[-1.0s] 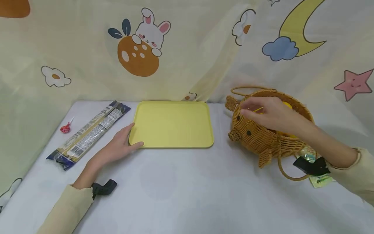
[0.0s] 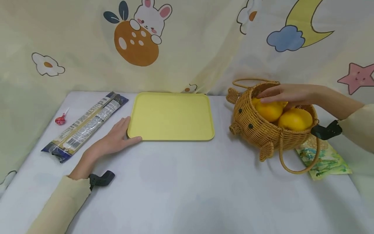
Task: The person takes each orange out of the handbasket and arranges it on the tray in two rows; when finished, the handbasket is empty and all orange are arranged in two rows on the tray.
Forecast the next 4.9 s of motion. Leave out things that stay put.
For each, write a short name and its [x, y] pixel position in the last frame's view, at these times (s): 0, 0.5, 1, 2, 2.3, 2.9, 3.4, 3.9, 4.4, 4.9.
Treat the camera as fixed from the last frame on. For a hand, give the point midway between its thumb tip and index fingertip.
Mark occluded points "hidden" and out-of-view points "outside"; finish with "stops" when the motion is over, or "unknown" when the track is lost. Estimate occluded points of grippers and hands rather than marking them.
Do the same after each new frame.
yellow-orange citrus fruit: [269, 110] [269, 108] [279, 85] [207, 79] [190, 86] [163, 87] [150, 88] [145, 92] [142, 90] [142, 93]
right hand: [263, 100] [262, 104] [272, 81] [203, 72] [186, 80] [159, 84] [147, 87] [142, 92] [139, 90] [140, 90]

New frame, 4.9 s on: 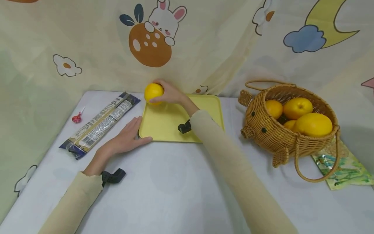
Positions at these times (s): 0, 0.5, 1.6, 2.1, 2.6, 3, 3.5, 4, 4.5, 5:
right hand: [152, 91] [153, 90] [154, 90] [161, 85] [164, 83] [167, 79] [167, 65] [176, 75] [250, 96] [285, 101]

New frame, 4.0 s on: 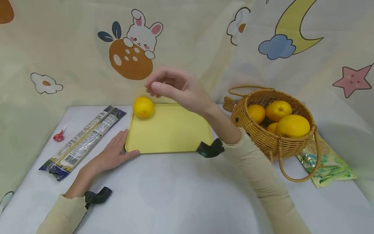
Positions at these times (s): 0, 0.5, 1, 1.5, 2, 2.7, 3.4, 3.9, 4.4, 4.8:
oval yellow-orange citrus fruit: [293, 127] [293, 127] [293, 127] [293, 127] [294, 127] [294, 126] [291, 116] [237, 122] [209, 107] [177, 99]
right hand: [153, 88] [229, 102] [264, 105] [273, 120] [275, 120] [275, 125] [276, 111] [233, 101] [213, 89] [178, 88]

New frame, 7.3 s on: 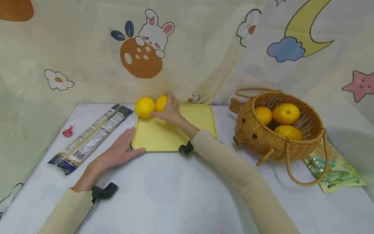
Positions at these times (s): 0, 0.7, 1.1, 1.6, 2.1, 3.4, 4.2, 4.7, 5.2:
right hand: [159, 102] [154, 106] [178, 131] [215, 137] [217, 135] [278, 99] [270, 106] [269, 111] [272, 113]

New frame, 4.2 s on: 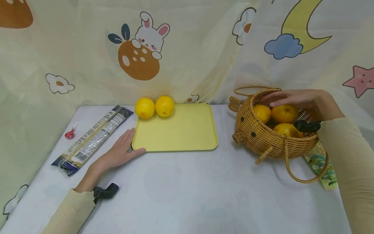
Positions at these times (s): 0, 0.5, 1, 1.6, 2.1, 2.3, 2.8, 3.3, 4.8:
right hand: [268, 104] [268, 109] [271, 111] [266, 110] [262, 110] [261, 110] [260, 111] [260, 111] [263, 108]

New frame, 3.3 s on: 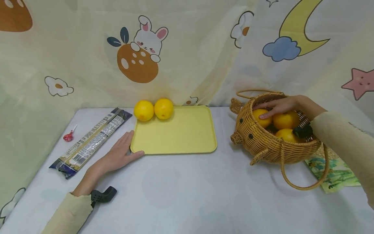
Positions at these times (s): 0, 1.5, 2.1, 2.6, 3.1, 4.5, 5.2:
yellow-orange citrus fruit: [262, 118] [266, 113] [268, 96] [240, 95] [207, 98] [174, 87] [180, 97]
right hand: [259, 113] [262, 110] [271, 95] [246, 89] [213, 93] [174, 85] [178, 91]

